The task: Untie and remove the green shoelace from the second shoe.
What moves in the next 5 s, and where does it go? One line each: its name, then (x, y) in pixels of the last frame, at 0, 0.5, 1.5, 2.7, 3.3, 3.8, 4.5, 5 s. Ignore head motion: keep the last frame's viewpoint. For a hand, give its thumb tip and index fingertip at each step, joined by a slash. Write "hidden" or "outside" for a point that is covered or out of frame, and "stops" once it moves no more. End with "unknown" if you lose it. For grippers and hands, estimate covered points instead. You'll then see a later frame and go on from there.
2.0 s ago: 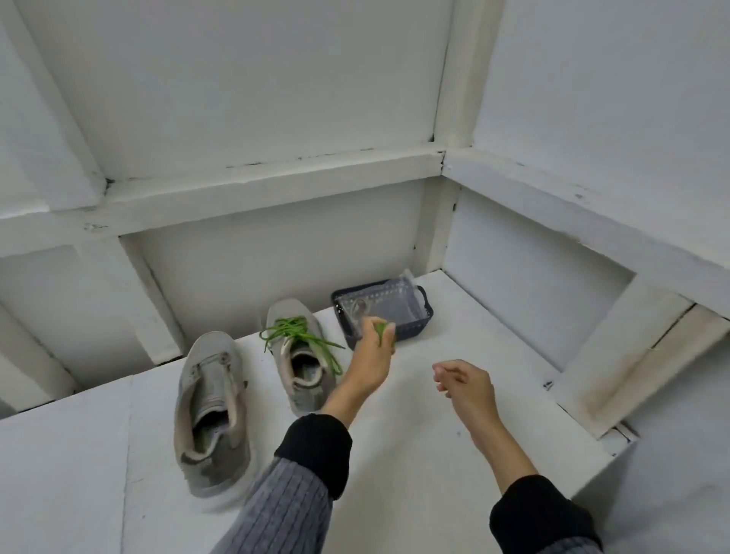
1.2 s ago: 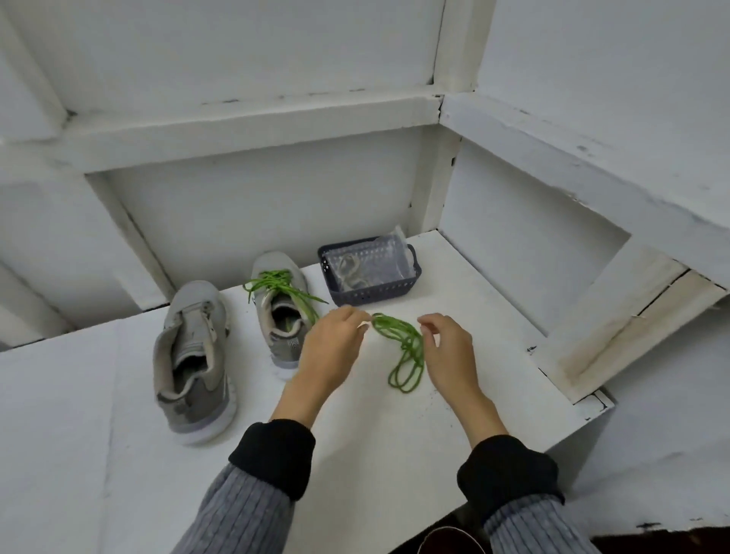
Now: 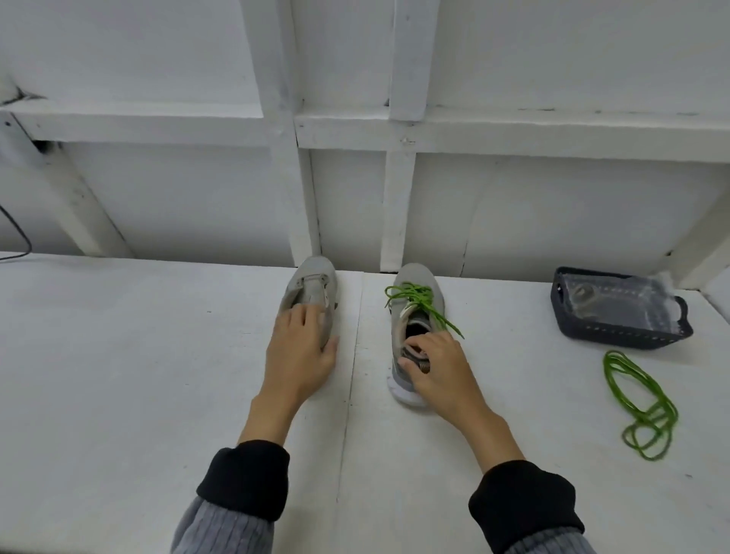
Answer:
left hand: (332, 336)/(322, 316) (412, 324)/(411, 311) (400, 283)/(400, 294) (419, 306)/(418, 308) (405, 275)/(414, 293) (366, 246)/(372, 251) (415, 302)/(411, 306) (404, 305)/(398, 315)
right hand: (402, 355)/(402, 346) (444, 322)/(441, 314) (449, 313)/(446, 317) (430, 309)/(426, 305) (450, 287)/(440, 283) (529, 277)/(515, 279) (432, 308)/(434, 307) (446, 306)/(448, 314)

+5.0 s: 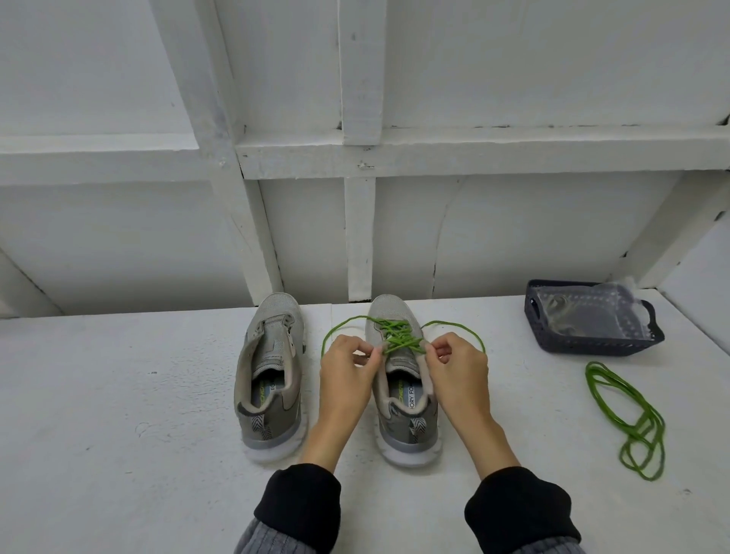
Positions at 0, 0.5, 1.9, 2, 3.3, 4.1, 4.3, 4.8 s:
left hand: (381, 345)/(375, 357) (379, 345)/(377, 361) (383, 359)/(376, 362) (382, 359)/(376, 363) (370, 332)/(378, 331) (371, 306)/(375, 317) (415, 349)/(411, 349) (339, 303)/(342, 318)
right hand: (426, 340)/(429, 348) (424, 323)/(423, 329) (426, 314)/(423, 323) (446, 308)/(441, 318) (428, 351)/(429, 373) stops

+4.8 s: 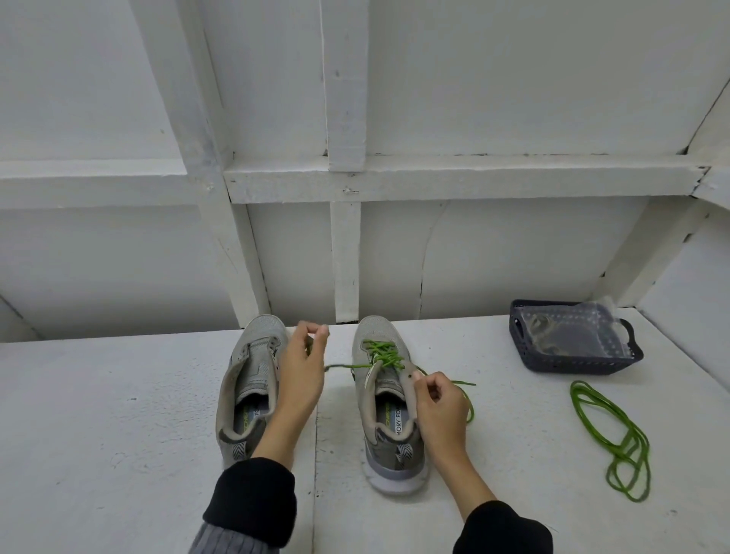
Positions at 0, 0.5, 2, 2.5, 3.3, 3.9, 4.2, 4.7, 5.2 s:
left hand: (324, 325)/(328, 339) (382, 362)/(375, 365) (360, 377)/(361, 376) (362, 376)/(362, 377) (365, 370)/(363, 373) (398, 362)/(400, 352) (368, 343)/(369, 347) (399, 357)/(402, 364) (399, 355)/(397, 352)
right hand: (416, 372)/(417, 393) (399, 363)/(402, 368) (409, 326)/(403, 331) (380, 361)/(380, 367) (434, 380)/(423, 363) (418, 372)/(420, 396) (420, 373)/(419, 396) (419, 372)/(416, 392) (418, 373)/(414, 391)

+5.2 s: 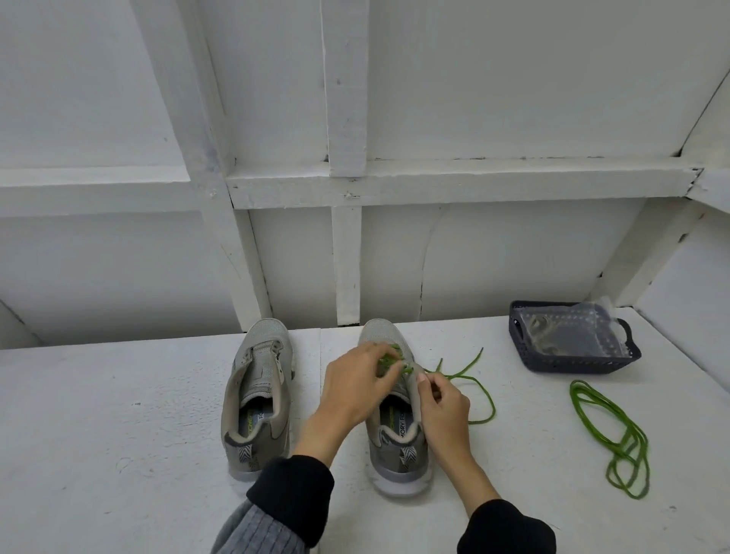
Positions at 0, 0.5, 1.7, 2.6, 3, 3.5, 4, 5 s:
left hand: (401, 357)/(399, 354) (343, 332)/(348, 339) (363, 363)/(362, 371) (363, 369)/(363, 373) stops
right hand: (420, 375)/(416, 393) (421, 375)/(416, 393) (418, 359)/(422, 375) (394, 359)/(379, 339) (404, 327)/(399, 335) (410, 327)/(411, 342) (399, 330)/(397, 342) (438, 345)/(433, 354)

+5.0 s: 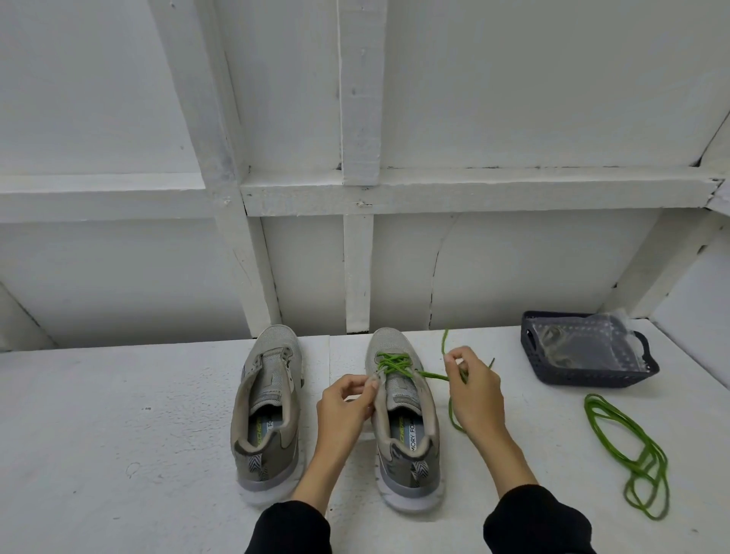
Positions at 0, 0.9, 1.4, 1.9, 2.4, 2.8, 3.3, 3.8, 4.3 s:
left hand: (375, 380)/(376, 382) (407, 371)/(412, 359) (367, 349)/(369, 350) (412, 366)/(412, 371) (405, 353)/(406, 355) (386, 347)/(389, 357) (371, 352)/(373, 362) (388, 370)/(382, 374) (365, 374)/(367, 384)
right hand: (449, 356)/(444, 365) (431, 374)/(429, 393) (432, 375)/(429, 393) (432, 375)/(428, 393) (432, 376)/(428, 393) (432, 376)/(428, 391) (433, 377)/(430, 393) (413, 370)/(418, 383) (427, 372)/(431, 385)

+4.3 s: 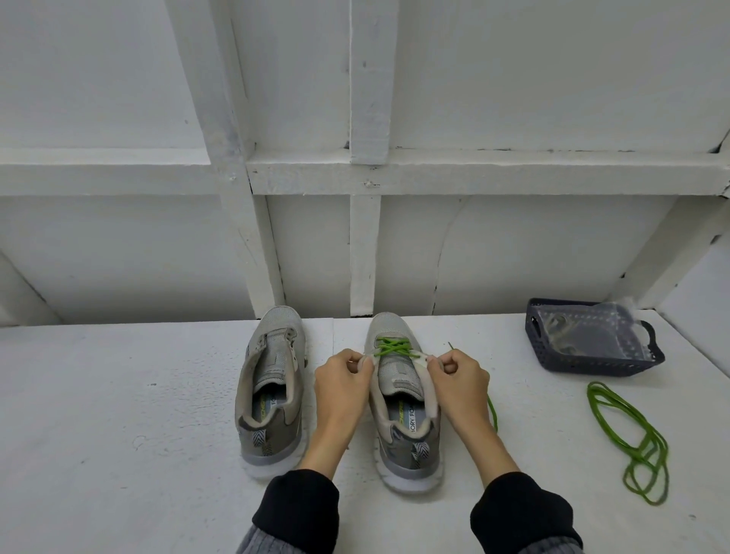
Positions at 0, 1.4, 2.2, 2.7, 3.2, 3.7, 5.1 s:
green shoelace: (395, 347) (388, 347) (387, 349) (388, 350) (401, 350) (391, 348) (410, 352)
left hand: (369, 355)/(370, 366) (373, 360)/(375, 371) (375, 361)/(376, 370) (375, 360)/(376, 371) (374, 361)/(376, 371) (374, 359)/(376, 369) (403, 338)/(405, 347)
right hand: (431, 356)/(434, 368) (399, 325)/(395, 332) (405, 328)/(403, 340) (391, 352)/(394, 349) (452, 331)/(452, 335) (423, 348)/(424, 358) (433, 352)/(428, 372)

